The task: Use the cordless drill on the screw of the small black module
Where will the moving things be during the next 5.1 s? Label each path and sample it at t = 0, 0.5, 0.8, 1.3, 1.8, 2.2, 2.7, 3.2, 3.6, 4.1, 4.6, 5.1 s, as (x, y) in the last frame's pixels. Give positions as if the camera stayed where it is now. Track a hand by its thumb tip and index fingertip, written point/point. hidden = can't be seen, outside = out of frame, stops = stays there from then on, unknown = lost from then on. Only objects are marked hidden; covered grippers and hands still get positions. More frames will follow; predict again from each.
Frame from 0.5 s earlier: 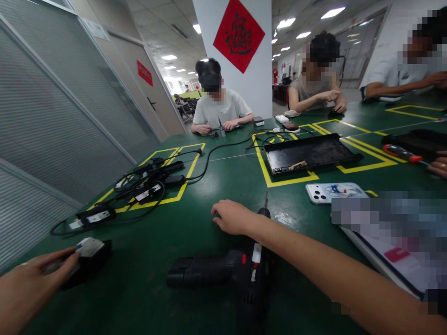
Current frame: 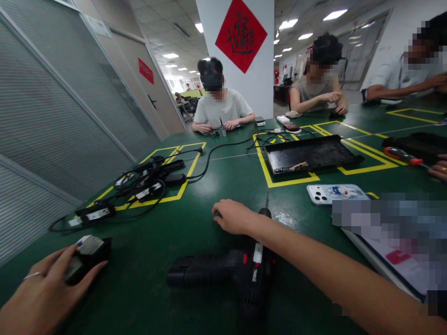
small black module with white label: hidden (131, 235) (206, 199) (233, 189) (230, 192) stops
right hand: (215, 219)/(213, 215) (215, 218)/(212, 214) (224, 190)/(227, 184) (236, 192)/(233, 189) (233, 193)/(238, 187) (234, 193)/(234, 184) stops

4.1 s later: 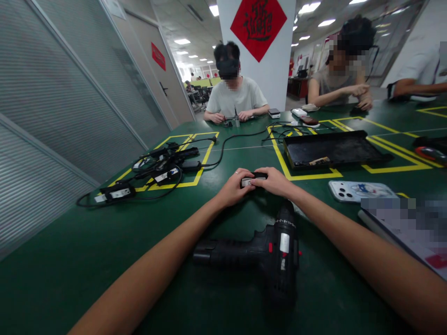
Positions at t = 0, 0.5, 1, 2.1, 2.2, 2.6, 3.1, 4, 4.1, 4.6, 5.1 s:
black cordless drill with red switches: (265, 255) (265, 255) (265, 255) hidden hidden (191, 190) (193, 196) (193, 211) (193, 211) (198, 215) (200, 215)
left hand: (254, 186)/(257, 178) (255, 186)/(257, 178) (241, 178)/(247, 173) unknown
right hand: (252, 181)/(253, 173) (253, 180)/(251, 174) (252, 181)/(253, 173) (289, 147)/(282, 148) (268, 164)/(268, 159) (251, 185)/(255, 169) (257, 180)/(263, 165) stops

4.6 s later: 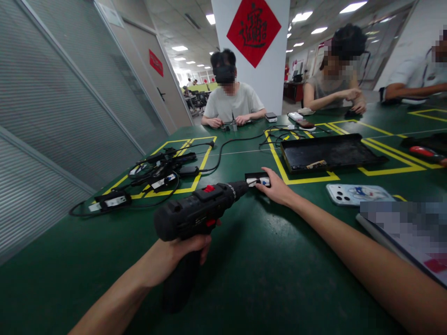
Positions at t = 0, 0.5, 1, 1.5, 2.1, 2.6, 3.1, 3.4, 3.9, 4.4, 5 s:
black cordless drill with red switches: (196, 223) (198, 223) (199, 223) (202, 221) (205, 222) (204, 223) (213, 226) (217, 228) (203, 221) (208, 224) (211, 225)
left hand: (211, 236)/(217, 221) (212, 235)/(218, 227) (215, 235)/(214, 247) (217, 232)/(221, 236) (220, 234)/(226, 227) (220, 233)/(219, 245) (224, 239)/(230, 228) (225, 242)/(228, 227) (216, 233)/(217, 234) (219, 236)/(217, 241) (222, 237)/(223, 235)

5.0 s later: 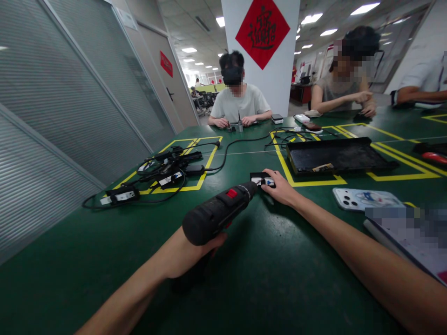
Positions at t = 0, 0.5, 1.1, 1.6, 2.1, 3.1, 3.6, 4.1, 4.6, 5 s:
black cordless drill with red switches: (217, 223) (210, 220) (208, 219) (210, 215) (214, 216) (211, 215) stops
left hand: (227, 235)/(227, 233) (222, 233)/(227, 232) (222, 230)/(226, 226) (223, 227)/(224, 239) (227, 227)/(232, 226) (226, 227)/(230, 223) (227, 225)/(229, 222) (227, 226)/(229, 224) (226, 226)/(229, 222) (225, 227)/(232, 214)

